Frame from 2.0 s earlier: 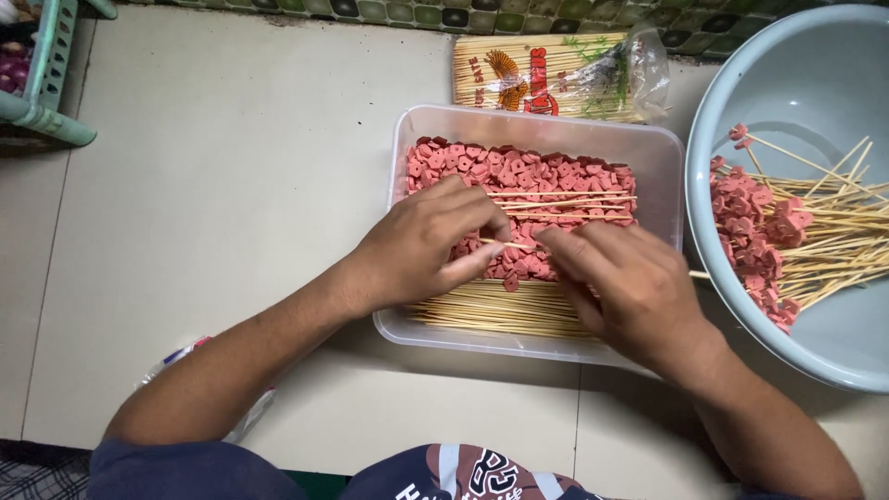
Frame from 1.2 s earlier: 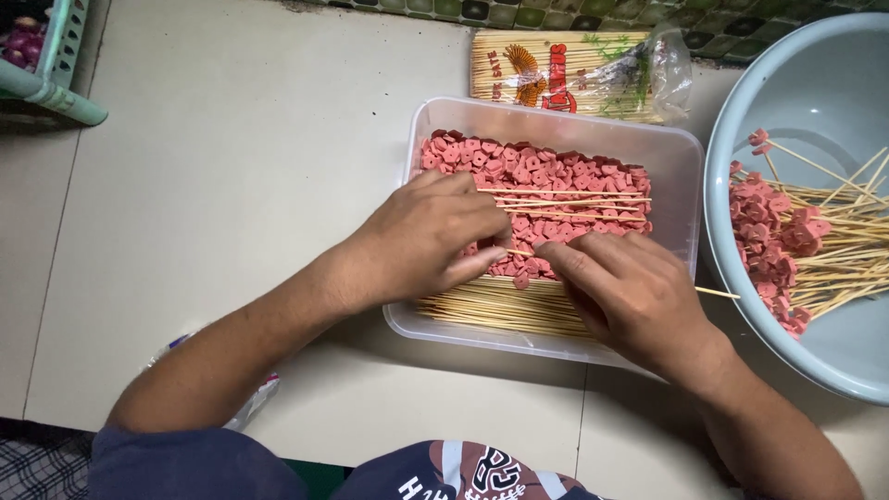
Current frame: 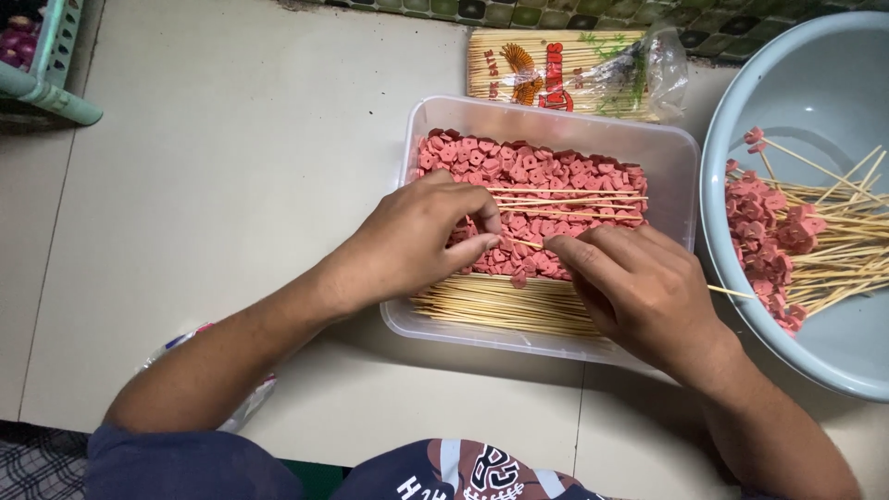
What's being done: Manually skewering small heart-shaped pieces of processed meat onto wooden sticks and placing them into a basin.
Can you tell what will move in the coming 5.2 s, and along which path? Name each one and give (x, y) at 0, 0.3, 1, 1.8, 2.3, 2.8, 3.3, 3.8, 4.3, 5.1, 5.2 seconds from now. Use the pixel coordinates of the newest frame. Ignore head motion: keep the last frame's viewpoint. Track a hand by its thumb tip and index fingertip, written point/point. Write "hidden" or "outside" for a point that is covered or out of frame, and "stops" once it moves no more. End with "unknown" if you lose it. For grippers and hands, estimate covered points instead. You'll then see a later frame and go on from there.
wooden skewer: (628, 267) (625, 268) (629, 267) (626, 269) (568, 210) (552, 206) stops
small pink meat piece: (496, 233) (504, 233) (508, 235) (511, 242) (466, 200) (457, 202) stops
left hand: (481, 247)/(481, 234) (488, 244)/(493, 232) (491, 246)/(497, 237) (487, 250)/(489, 241) (446, 206)/(446, 195) (442, 192)/(440, 187) (439, 193)/(435, 187) (439, 198)/(437, 188) (440, 199)/(437, 187) (487, 294)/(492, 269) (485, 296)/(490, 270)
right hand: (575, 257)/(556, 248) (575, 257)/(556, 248) (574, 260)/(556, 245) (571, 256)/(552, 251) (602, 216)/(587, 211) (598, 221)/(581, 200) (593, 233)/(572, 204) (592, 237)/(567, 206) (590, 239)/(566, 208) (562, 272)/(544, 258) (554, 274)/(539, 261)

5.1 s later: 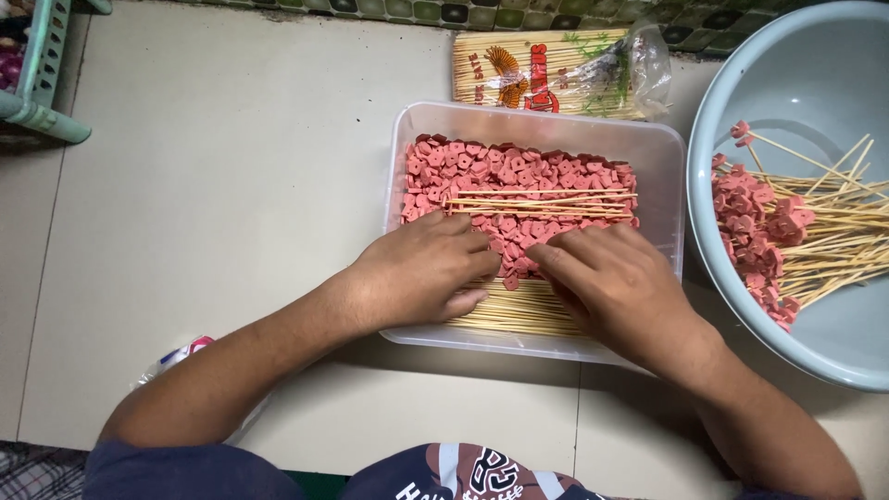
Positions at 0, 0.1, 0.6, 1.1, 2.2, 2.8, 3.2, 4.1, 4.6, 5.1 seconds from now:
wooden skewer: hidden hidden hidden hidden (565, 284) (590, 268) (604, 270) (601, 273) stops
left hand: (480, 293)/(484, 268) (477, 295)/(482, 269) (473, 302)/(479, 274) (467, 313)/(471, 282) (481, 270)/(477, 253) (477, 228)/(473, 218) (483, 252)/(479, 241) (449, 260)/(452, 247) (469, 252)/(467, 246) (460, 250)/(460, 245)
right hand: (552, 268)/(534, 256) (545, 271)/(530, 259) (533, 284)/(526, 278) (529, 294)/(525, 286) (534, 286)/(528, 276) (570, 259)/(560, 239) (562, 266)/(550, 239) (566, 273)/(542, 236) (576, 277)/(548, 237) (576, 280)/(546, 239)

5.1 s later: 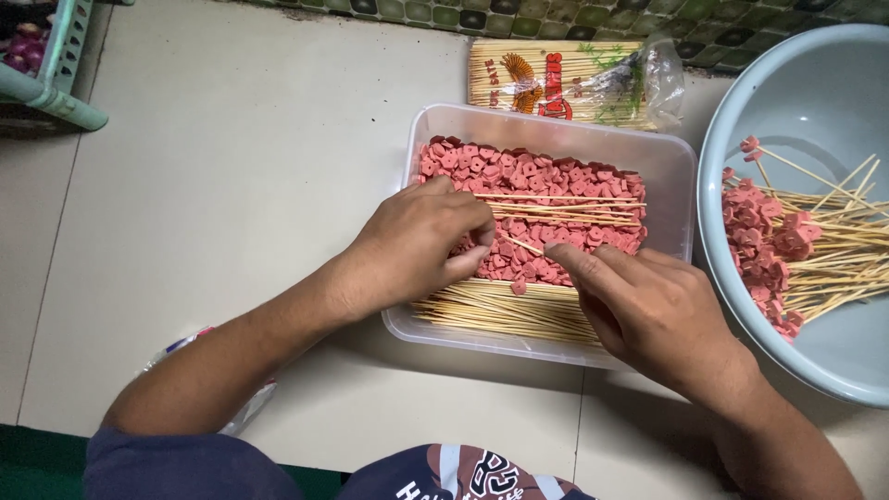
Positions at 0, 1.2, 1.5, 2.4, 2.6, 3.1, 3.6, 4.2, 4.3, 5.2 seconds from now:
wooden skewer: (614, 281) (613, 281) (614, 280) (563, 211) (556, 211) (554, 209) (552, 201) stops
small pink meat piece: (490, 243) (503, 233) (505, 242) (460, 208) (460, 204) (456, 205) (458, 200) stops
left hand: (473, 248)/(473, 244) (486, 237)/(484, 233) (486, 244)/(487, 235) (446, 209)/(444, 203) (443, 206)/(439, 198) (443, 206)/(437, 198) (446, 207)/(440, 201) (445, 211)/(443, 203) (445, 211)/(443, 202) (493, 285)/(499, 273)
right hand: (588, 283)/(560, 240) (586, 283)/(559, 242) (585, 282)/(559, 242) (599, 226)/(590, 201) (599, 226)/(586, 214) (594, 231)/(571, 203) (595, 237)/(568, 205) (591, 240)/(564, 215) (591, 242)/(563, 216) (592, 271)/(560, 252)

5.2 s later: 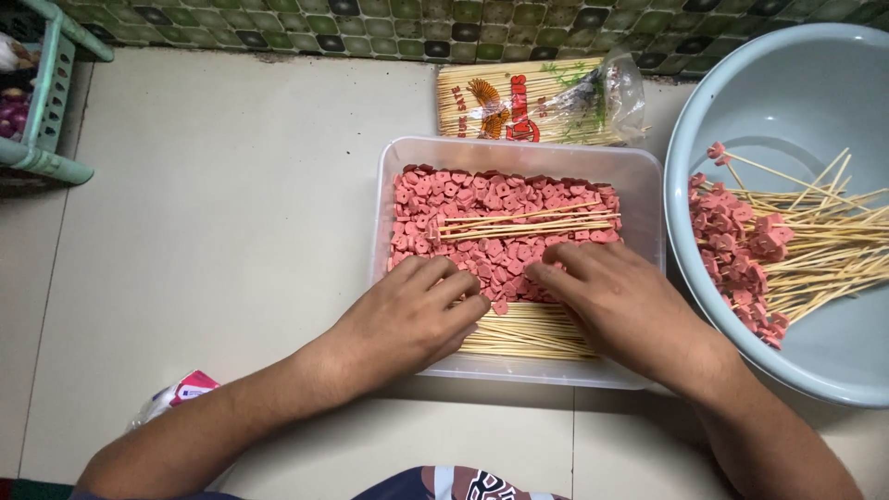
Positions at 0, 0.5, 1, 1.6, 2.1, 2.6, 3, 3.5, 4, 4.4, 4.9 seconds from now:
wooden skewer: hidden hidden hidden hidden hidden hidden (531, 298) (548, 285) (560, 249) (566, 251) (573, 271)
left hand: (469, 316)/(474, 304) (453, 330)/(459, 313) (447, 331)/(453, 313) (446, 324)/(448, 309) (444, 324)/(448, 305) (441, 302)/(450, 288) (456, 301)/(458, 277) (452, 279)/(463, 240) (453, 280)/(456, 249) (453, 282)/(456, 239) (446, 275)/(465, 250)
right hand: (567, 295)/(534, 277) (547, 316)/(543, 316) (536, 321)/(541, 316) (525, 334)/(530, 322) (528, 326)/(525, 315) (531, 305)/(535, 305) (539, 304)/(545, 302) (563, 297)/(554, 281) (583, 260)/(580, 244) (587, 264)/(586, 253) (585, 281)/(580, 263)

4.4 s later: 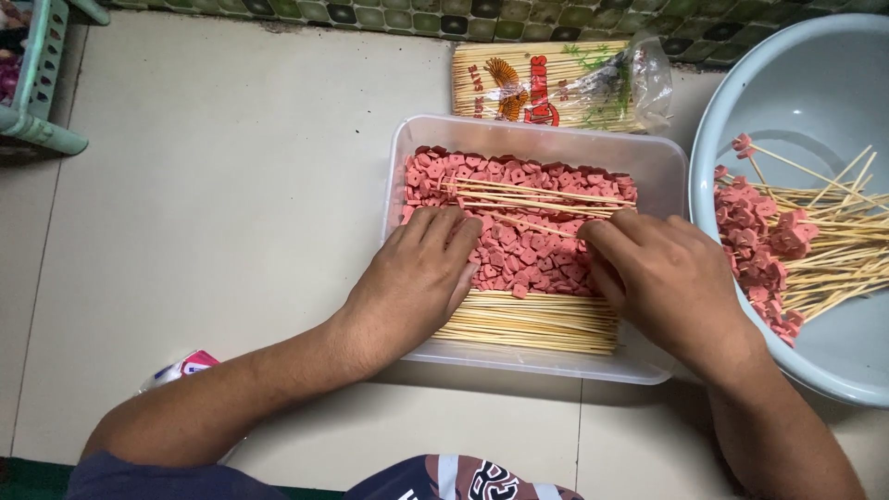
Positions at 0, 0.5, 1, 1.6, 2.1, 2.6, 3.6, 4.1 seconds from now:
wooden skewer: (581, 237) (589, 258) (619, 277) (614, 277) (611, 280) (610, 281) (610, 278) (557, 216)
small pink meat piece: hidden hidden hidden hidden (484, 242) (491, 246) (489, 251) (445, 202)
left hand: (465, 266)/(469, 222) (459, 258)/(479, 234) (465, 272)/(470, 245) (471, 261)/(468, 249) (471, 246)/(469, 244) (476, 256)/(473, 246) (474, 254)/(476, 247) (432, 203)/(432, 198)
right hand: (601, 251)/(601, 240) (601, 269)/(598, 249) (578, 275)/(564, 252) (577, 280)/(558, 253) (579, 277)/(560, 248) (574, 277)/(554, 251) (568, 281)/(548, 251) (592, 239)/(581, 213)

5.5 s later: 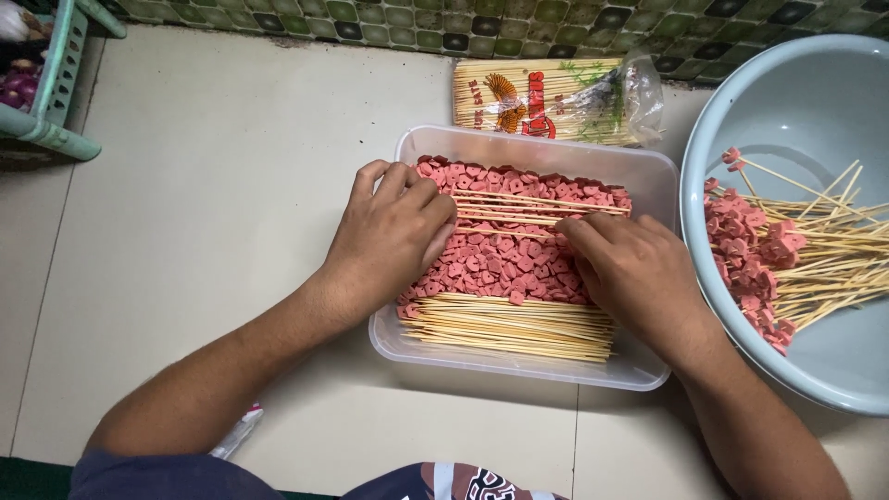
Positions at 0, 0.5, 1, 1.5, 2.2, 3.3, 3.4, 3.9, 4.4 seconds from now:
wooden skewer: hidden hidden hidden hidden hidden (599, 288) (610, 284) stops
left hand: (447, 223)/(441, 217) (483, 280)/(481, 264) (470, 318)/(470, 285) (455, 312)/(457, 291) (454, 310)/(455, 289) (482, 273)/(480, 262) (466, 264)/(473, 246) (458, 269)/(458, 254) (457, 275)/(459, 265)
right hand: (577, 246)/(561, 229) (581, 259)/(566, 238) (538, 300)/(534, 299) (527, 319)/(533, 317) (529, 323)/(531, 315) (545, 290)/(526, 262) (555, 285)/(537, 252) (565, 283)/(549, 254) (557, 292)/(543, 261)

